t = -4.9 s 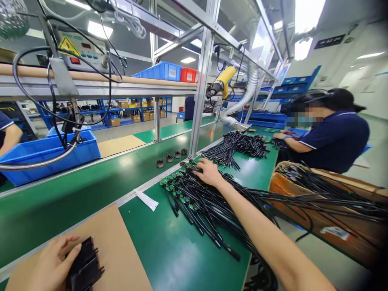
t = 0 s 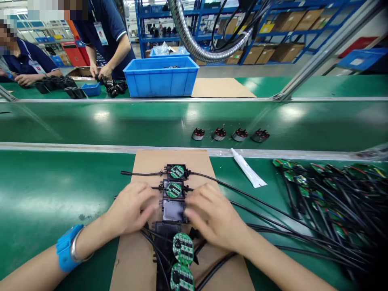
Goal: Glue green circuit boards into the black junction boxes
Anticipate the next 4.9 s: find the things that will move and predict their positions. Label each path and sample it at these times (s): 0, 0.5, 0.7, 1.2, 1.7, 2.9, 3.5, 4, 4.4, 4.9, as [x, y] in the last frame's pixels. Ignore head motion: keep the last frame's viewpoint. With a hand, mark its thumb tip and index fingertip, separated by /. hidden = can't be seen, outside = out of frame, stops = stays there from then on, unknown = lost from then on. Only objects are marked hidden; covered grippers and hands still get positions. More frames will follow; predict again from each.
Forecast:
round green circuit board with black cables: [183, 248] [174, 212] [172, 211] [177, 211] [178, 206] stops
round green circuit board with black cables: [182, 278] [182, 278] [182, 278] [182, 278] outside [170, 236] stops
round green circuit board with black cables: hidden hidden hidden hidden hidden outside outside [167, 273] [168, 278] [168, 278]
white glue tube: [249, 170] [249, 170] [249, 170] [249, 170] [249, 170] [249, 170] [249, 170] [249, 170] [243, 162] [188, 153]
left hand: [156, 205]/[158, 200] [151, 212]/[151, 217] [152, 205]/[149, 209] [155, 209]/[153, 209] [150, 262]/[151, 264] [135, 230]/[134, 236] [137, 284]/[149, 279] [124, 266]/[125, 273] [144, 237]/[148, 242] [176, 140]/[179, 143]
right hand: [188, 212]/[185, 203] [193, 227]/[190, 213] [195, 210]/[189, 209] [201, 214]/[192, 214] outside [194, 231]/[186, 233] outside [199, 262]/[194, 270] [245, 168]/[251, 169] [187, 169]/[192, 148]

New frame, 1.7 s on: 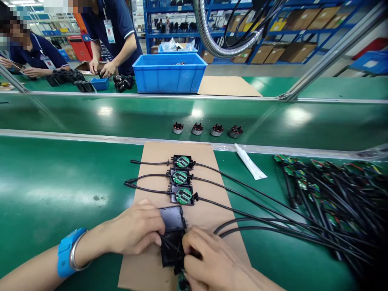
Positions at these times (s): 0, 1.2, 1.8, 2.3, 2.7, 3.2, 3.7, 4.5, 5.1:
round green circuit board with black cables: [181, 263] [177, 217] stops
round green circuit board with black cables: hidden [182, 281] [182, 285] [175, 245] [177, 246] [177, 246] hidden hidden hidden
white glue tube: [250, 163] [250, 163] [250, 163] [250, 163] [247, 157] [200, 139] [189, 136] [181, 138] [189, 140]
left hand: [160, 235]/[161, 237] [146, 210]/[144, 215] [149, 252]/[159, 249] [137, 238]/[137, 245] [156, 212]/[159, 217] [191, 127]/[191, 131] [185, 185]/[188, 170] stops
right hand: [196, 271]/[195, 273] [199, 213]/[192, 216] [210, 267]/[205, 275] [203, 239]/[198, 246] [248, 162]/[254, 163] [199, 153]/[205, 133] [189, 114]/[187, 124] [179, 120]/[179, 132] [188, 121]/[187, 132]

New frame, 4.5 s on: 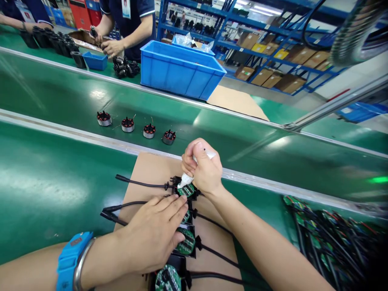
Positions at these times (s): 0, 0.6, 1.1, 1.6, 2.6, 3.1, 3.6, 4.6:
white glue tube: [195, 168] [207, 176] [205, 169] [192, 197] [199, 195] [198, 230] [202, 243] outside
left hand: [185, 235]/[189, 207] [184, 233]/[188, 207] [184, 233]/[188, 206] [182, 270]/[183, 234] [177, 271]/[182, 235] outside/[187, 271] outside/[185, 271] outside
right hand: [198, 141]/[192, 157] [213, 147]/[204, 162] [210, 143]/[202, 157] [200, 172]/[189, 186] [209, 171]/[199, 187] [218, 199]/[205, 220] [220, 215]/[208, 237] [279, 279]/outside

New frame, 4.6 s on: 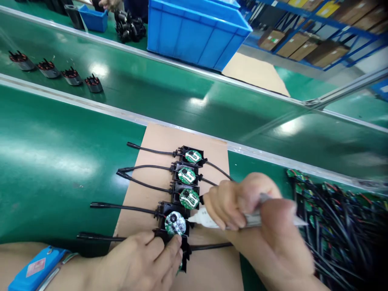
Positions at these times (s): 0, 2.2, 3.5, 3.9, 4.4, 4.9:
round green circuit board with black cables: hidden [168, 260] [168, 260] [168, 260] [168, 260] [175, 271]
white glue tube: [233, 218] [207, 280] hidden [226, 198] [276, 180] [276, 180]
right hand: [289, 197]/[254, 215] outside unknown

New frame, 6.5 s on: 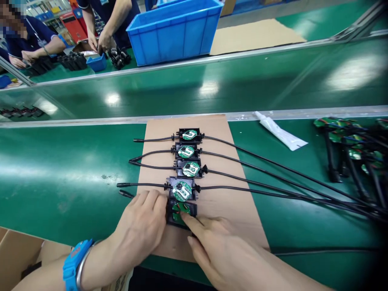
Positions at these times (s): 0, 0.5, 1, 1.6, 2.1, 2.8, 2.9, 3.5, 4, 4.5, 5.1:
round green circuit board with black cables: [182, 190] [182, 190] [182, 190] [182, 190] [183, 191] [183, 188] [182, 187] [182, 187] [186, 188] [187, 186] [188, 196]
black junction box: [182, 189] [182, 189] [182, 189] [182, 189] [182, 189] [183, 188] [182, 188] [181, 187] [186, 189] [187, 187] [189, 196]
left hand: [161, 211]/[167, 207] [171, 228]/[180, 227] [176, 241]/[192, 218] [158, 210]/[165, 210] [160, 187]/[163, 186] [167, 185]/[170, 187] [165, 184]/[170, 185] [161, 187]/[170, 184] [177, 198]/[184, 200] [176, 204]/[189, 197] [176, 195]/[192, 185]
right hand: [198, 239]/[183, 217] [204, 225]/[203, 234] [210, 223]/[202, 229] [168, 234]/[166, 209] [214, 195]/[205, 186] [201, 201]/[192, 198] [196, 201]/[184, 190] [193, 201]/[183, 187] [204, 192]/[202, 201] [206, 196]/[200, 202] [212, 182]/[205, 180]

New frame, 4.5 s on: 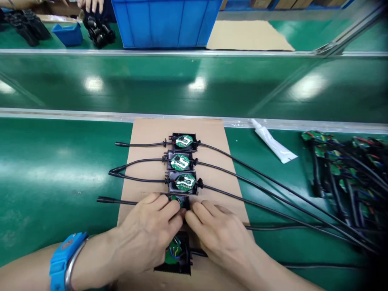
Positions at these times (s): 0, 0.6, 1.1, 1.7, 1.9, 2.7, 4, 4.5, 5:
round green circuit board with black cables: [180, 162] [180, 162] [180, 162] [180, 162] [180, 162] [180, 162] [180, 162] [180, 162] [187, 167]
round green circuit board with black cables: [186, 183] [186, 183] [189, 188] [181, 183] [180, 183] [181, 184] [181, 184] [177, 195] [177, 195]
round green circuit board with black cables: [178, 203] [180, 222] [179, 219] stops
black junction box: [178, 205] [182, 223] [180, 221] stops
black junction box: [182, 183] [182, 183] [182, 183] [180, 184] [180, 184] [181, 185] [183, 187] [179, 196] [179, 196]
left hand: [166, 229]/[180, 218] [166, 221]/[185, 207] [158, 187]/[169, 187] [162, 185]/[167, 187] [163, 185]/[169, 187] [163, 199]/[173, 187] [170, 202]/[190, 190] [165, 187]/[184, 177] [161, 166]/[171, 165]
right hand: [199, 217]/[192, 223] [207, 203]/[199, 200] [219, 204]/[210, 209] [195, 193]/[181, 184] [193, 193]/[180, 183] [200, 197]/[190, 186] [204, 187]/[201, 194] [206, 175]/[199, 175] [216, 179]/[214, 189]

